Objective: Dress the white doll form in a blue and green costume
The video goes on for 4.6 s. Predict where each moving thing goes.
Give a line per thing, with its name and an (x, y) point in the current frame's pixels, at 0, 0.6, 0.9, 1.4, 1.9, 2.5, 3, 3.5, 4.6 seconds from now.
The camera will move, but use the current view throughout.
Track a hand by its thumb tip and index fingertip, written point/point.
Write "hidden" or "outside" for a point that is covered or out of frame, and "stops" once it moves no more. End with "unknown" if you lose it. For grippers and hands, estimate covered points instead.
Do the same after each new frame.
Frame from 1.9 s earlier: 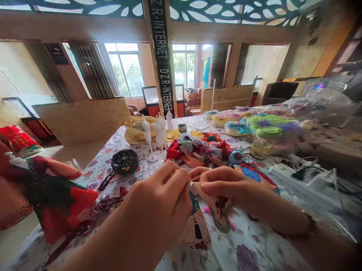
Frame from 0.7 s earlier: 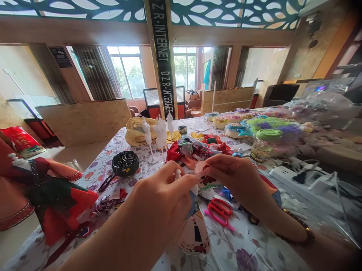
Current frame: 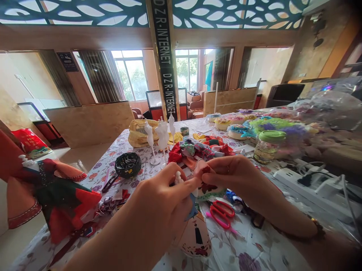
floral sleeve with green cuff: (210, 187) (223, 206) (225, 212) (223, 214) (223, 209) (219, 210) (219, 208) (214, 206) (200, 203)
left hand: (187, 187)/(203, 180) (183, 186)/(196, 189) (184, 191)/(195, 199) (182, 192)/(194, 194) (182, 190)/(194, 189) (181, 190)/(194, 189) (184, 187)/(195, 187) (185, 189)/(200, 191) (178, 189)/(195, 189)
right hand: (199, 178)/(198, 178) (210, 195)/(193, 179) (210, 201)/(192, 184) (206, 204)/(191, 186) (199, 198)/(186, 184) (192, 190)/(187, 185) (192, 187)/(190, 180) (192, 185)/(189, 180) (198, 188)/(195, 186)

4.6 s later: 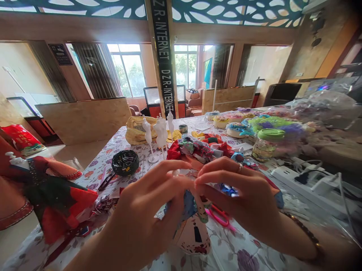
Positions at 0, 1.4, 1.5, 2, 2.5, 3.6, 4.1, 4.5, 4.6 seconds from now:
white doll form in blue and green costume: (191, 217) (192, 220) (192, 220) (196, 222) (198, 225) (178, 232) (170, 235) (174, 239) (175, 241)
floral sleeve with green cuff: (201, 203) (202, 210) (202, 211) (203, 209) (203, 210) (190, 214) (182, 216) (175, 236) (174, 239)
left hand: (178, 189)/(196, 189) (187, 179)/(196, 177) (188, 179)/(197, 178) (188, 190)/(199, 177) (188, 192)/(198, 177) (175, 191)/(169, 181) (169, 191)/(156, 190) (161, 205)/(155, 192) (161, 208)/(158, 190)
right hand: (199, 187)/(197, 186) (199, 193)/(191, 196) (198, 191)/(192, 199) (192, 190)/(193, 194) (194, 191)/(190, 187) (183, 183)/(176, 184) (171, 186)/(166, 190) (172, 191)/(167, 198) (171, 196)/(166, 201)

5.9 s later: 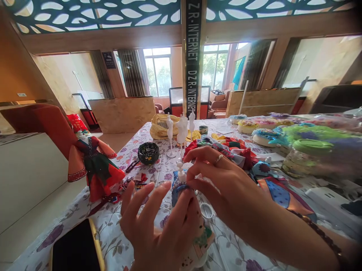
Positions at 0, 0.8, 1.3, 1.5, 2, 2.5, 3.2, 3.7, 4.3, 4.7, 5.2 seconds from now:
white doll form in blue and green costume: (195, 222) (196, 219) (193, 219) (193, 220) (194, 216) (197, 222) (191, 223) (195, 222) (204, 215) (205, 215) (204, 222)
floral sleeve with green cuff: (195, 222) (197, 219) (195, 219) (196, 221) (203, 228) (207, 239) (202, 233) hidden hidden hidden (226, 236)
left hand: (184, 195)/(189, 196) (184, 194)/(197, 191) (185, 197)/(184, 193) (187, 198)/(182, 194) (190, 196)/(186, 192) (183, 200)/(189, 199) (189, 184)/(192, 185) (192, 187)/(193, 194) (199, 197)/(207, 200) (200, 196)/(206, 208) (208, 193)/(204, 187)
right hand: (196, 173)/(191, 188) (196, 182)/(195, 183) (195, 185)/(193, 186) (200, 184)/(197, 190) (213, 186)/(205, 191) (221, 215)/(208, 210) (204, 196)/(201, 189) (212, 195)/(208, 192) (219, 202)/(216, 200) (222, 201)/(218, 200) (227, 207)/(224, 194)

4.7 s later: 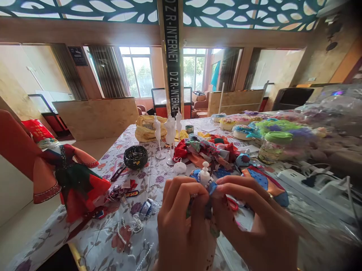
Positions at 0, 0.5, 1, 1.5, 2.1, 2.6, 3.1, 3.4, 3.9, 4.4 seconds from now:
white doll form in blue and green costume: (208, 211) (208, 218) (207, 217) (209, 216) (208, 214) (203, 210) (200, 226) (199, 224) (194, 215) (188, 215)
left hand: (200, 193)/(208, 204) (208, 188)/(204, 183) (214, 200)/(211, 183) (210, 211)/(224, 207) (202, 213)/(218, 205) (206, 199)/(214, 194) (188, 191)/(192, 184) (185, 185)/(187, 182) (180, 187)/(180, 187) (176, 182)/(174, 186)
right hand: (220, 194)/(218, 194) (226, 199)/(222, 187) (225, 193)/(221, 196) (234, 197)/(221, 197) (236, 194)/(223, 195) (222, 190)/(213, 191) (198, 177)/(194, 183) (197, 177)/(189, 184) (193, 179)/(187, 182) (188, 179)/(181, 185)

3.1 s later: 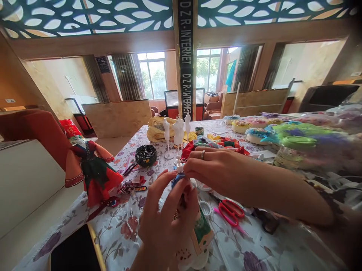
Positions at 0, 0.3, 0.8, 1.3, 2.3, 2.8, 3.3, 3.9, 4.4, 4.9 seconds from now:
white doll form in blue and green costume: (193, 220) (192, 218) (188, 209) (184, 209) (184, 207) (183, 208) (184, 210) (188, 211) (191, 217) (192, 214)
left hand: (186, 187)/(188, 181) (184, 182)/(184, 179) (179, 184)/(178, 183) (175, 178)/(173, 182) (180, 175)/(175, 178) (178, 178)/(171, 176) (178, 183)/(173, 182) (182, 187)/(179, 178) (187, 196)/(190, 183) (186, 193)/(186, 185)
right hand: (197, 176)/(192, 181) (195, 176)/(188, 181) (190, 177)/(185, 179) (187, 176)/(180, 181) (194, 174)/(183, 179) (190, 175)/(179, 179) (195, 188)/(183, 181) (208, 185)/(199, 175) (208, 191)/(198, 192) (211, 195)/(197, 190)

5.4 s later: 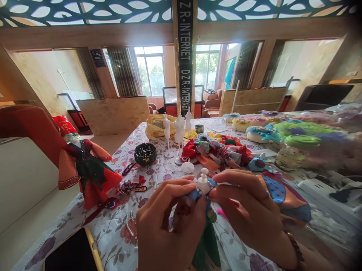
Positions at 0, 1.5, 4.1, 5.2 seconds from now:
white doll form in blue and green costume: (206, 224) (195, 216) (207, 211) (205, 183)
floral sleeve with green cuff: hidden hidden (232, 215) (212, 155)
left hand: (196, 200)/(198, 196) (190, 188)/(186, 185) (207, 214)/(191, 196) (208, 181)/(208, 182)
right hand: (220, 192)/(212, 196) (203, 180)/(191, 177) unknown

